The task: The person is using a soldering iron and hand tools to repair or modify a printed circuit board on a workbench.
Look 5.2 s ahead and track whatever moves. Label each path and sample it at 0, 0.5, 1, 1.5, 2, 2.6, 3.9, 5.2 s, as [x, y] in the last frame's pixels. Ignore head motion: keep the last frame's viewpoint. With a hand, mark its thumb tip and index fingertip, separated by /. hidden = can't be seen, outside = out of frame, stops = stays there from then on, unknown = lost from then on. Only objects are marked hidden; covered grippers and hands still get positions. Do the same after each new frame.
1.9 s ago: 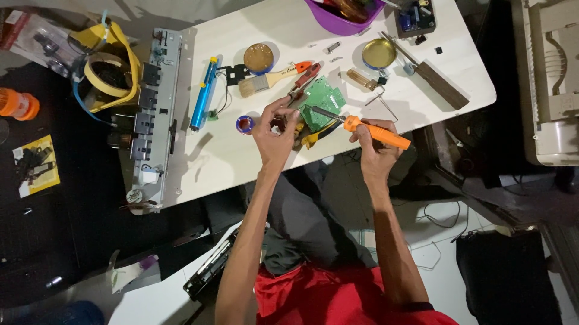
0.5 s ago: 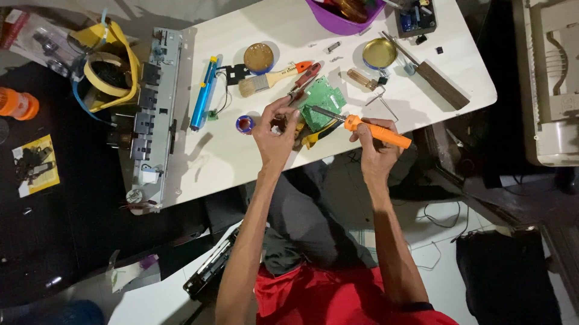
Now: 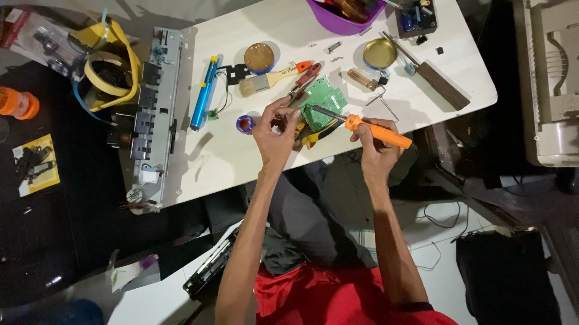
orange-handled soldering iron: [365, 127] [365, 127] [364, 127] [364, 126] [364, 126] [363, 127] [436, 84] [393, 120]
left hand: [297, 111]/[289, 98] [298, 109]/[290, 98] [299, 110]/[291, 98] [299, 111]/[291, 99] [298, 111]/[291, 98] [298, 111]/[291, 98] [309, 120]/[297, 111] [312, 125]/[299, 113]
right hand: [361, 124]/[365, 123] [361, 125]/[365, 123] [360, 124]/[364, 122] [360, 123]/[364, 120] [360, 122]/[363, 122] [359, 124]/[363, 121] [447, 82]/[438, 81] [380, 126]/[387, 116]

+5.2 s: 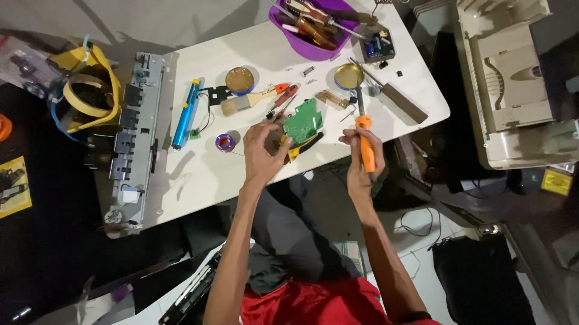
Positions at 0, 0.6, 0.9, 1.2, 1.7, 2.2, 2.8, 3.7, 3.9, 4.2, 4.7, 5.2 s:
orange-handled soldering iron: [365, 132] [355, 128] [336, 118] [339, 115] [340, 114] [342, 115] [343, 115] [396, 136] [400, 149] [421, 161] [404, 168] [395, 166]
green circuit board: [303, 122] [303, 122] [299, 122] [305, 123] [308, 124] [308, 125] [309, 125] [341, 130] [349, 138] [348, 139] [343, 137] [344, 137]
left hand: [292, 139]/[280, 129] [290, 141]/[279, 134] [289, 142]/[277, 131] [294, 143]/[285, 125] [305, 164]/[289, 136] [303, 162]/[291, 138] [302, 138]/[291, 131] [336, 132]/[325, 116] [349, 134]/[336, 121] [349, 134]/[340, 123] [343, 133]/[337, 127] [335, 134]/[329, 128]
right hand: [354, 137]/[359, 128] [338, 133]/[345, 127] [319, 129]/[325, 116] [317, 131]/[329, 114] [316, 134]/[329, 113] [319, 130]/[332, 111] [322, 127]/[333, 110] [360, 139]/[390, 133] [365, 149]/[393, 144] [417, 163]/[436, 144] [409, 166]/[405, 160] [399, 163]/[396, 159]

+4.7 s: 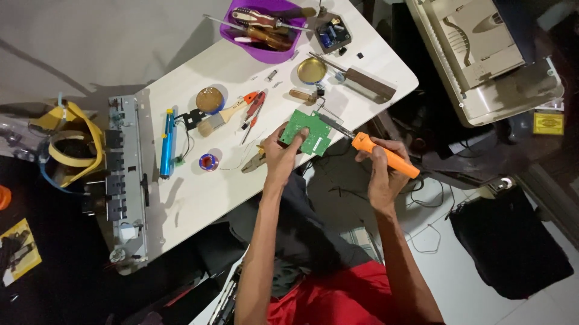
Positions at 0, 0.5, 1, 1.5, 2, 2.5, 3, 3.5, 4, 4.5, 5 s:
orange-handled soldering iron: [373, 148] [363, 149] [361, 150] [361, 150] [360, 151] [359, 153] [359, 153] [355, 155] [359, 148] [356, 150] [355, 152]
right hand: [376, 145]/[372, 140] [366, 145]/[363, 142] [364, 146]/[361, 143] [364, 146]/[362, 143] [361, 149]/[362, 143] [362, 150]/[361, 144] [361, 150]/[361, 145] [353, 151]/[354, 145] [357, 143]/[359, 139] [352, 147]/[356, 140] [350, 146]/[355, 141]

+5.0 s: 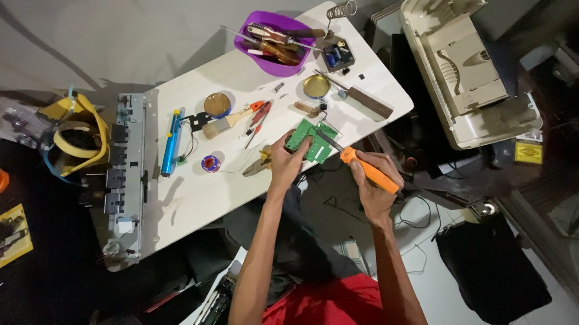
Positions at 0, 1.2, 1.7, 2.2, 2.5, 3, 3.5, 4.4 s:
orange-handled soldering iron: [357, 162] [360, 159] [361, 159] [358, 161] [357, 161] [359, 161] [359, 160] [367, 155]
right hand: [353, 155]/[358, 151] [359, 153]/[360, 153] [359, 155]/[361, 155] [356, 157]/[358, 156] [356, 155]/[359, 156] [355, 156]/[359, 155] [356, 155]/[358, 155] [367, 150]/[365, 150]

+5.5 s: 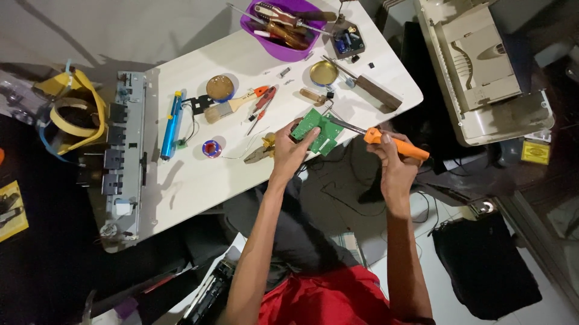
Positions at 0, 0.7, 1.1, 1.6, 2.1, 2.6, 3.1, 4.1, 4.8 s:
orange-handled soldering iron: [383, 140] [372, 148] [373, 148] [371, 149] [368, 150] [366, 152] [365, 152] [363, 153] [356, 159]
left hand: [322, 128]/[317, 122] [315, 125]/[313, 119] [319, 127]/[316, 119] [318, 125]/[316, 118] [314, 126]/[312, 119] [313, 126]/[311, 118] [313, 126]/[311, 118] [313, 126]/[311, 119] [309, 127]/[305, 120]
right hand: [383, 135]/[382, 136] [367, 145]/[371, 143] [370, 145]/[373, 142] [366, 145]/[370, 142] [366, 146]/[371, 143] [363, 149]/[369, 144] [362, 146]/[368, 142] [359, 151]/[367, 146] [348, 157]/[358, 151]

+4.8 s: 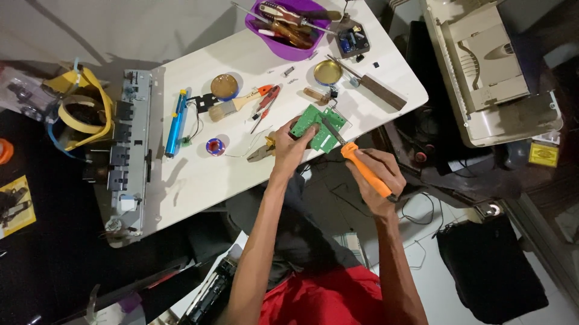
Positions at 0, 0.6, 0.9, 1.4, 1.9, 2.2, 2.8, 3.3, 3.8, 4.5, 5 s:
orange-handled soldering iron: [356, 159] [361, 156] [360, 156] [365, 157] [364, 158] [376, 138] [275, 68] [262, 66] [249, 74] [319, 78] [371, 154]
green circuit board: [318, 128] [320, 129] [319, 129] [321, 131] [322, 131] [320, 133] [291, 146] [294, 147] [295, 146] [300, 146] [309, 145]
left hand: [310, 127]/[307, 119] [315, 126]/[309, 119] [315, 124]/[312, 118] [317, 129]/[312, 122] [314, 127]/[311, 119] [320, 135]/[316, 126] [291, 140]/[290, 142] [280, 134]/[287, 136] [293, 143]/[284, 140] [303, 141]/[296, 140] [310, 139]/[303, 133]
right hand: [348, 156]/[359, 150] [354, 155]/[364, 148] [355, 154]/[363, 147] [362, 158]/[358, 154] [362, 155]/[369, 150] [374, 138]/[378, 130] [265, 72]/[272, 70] [263, 70]/[269, 69] [240, 75]/[248, 69] [318, 75]/[318, 69] [367, 154]/[373, 148]

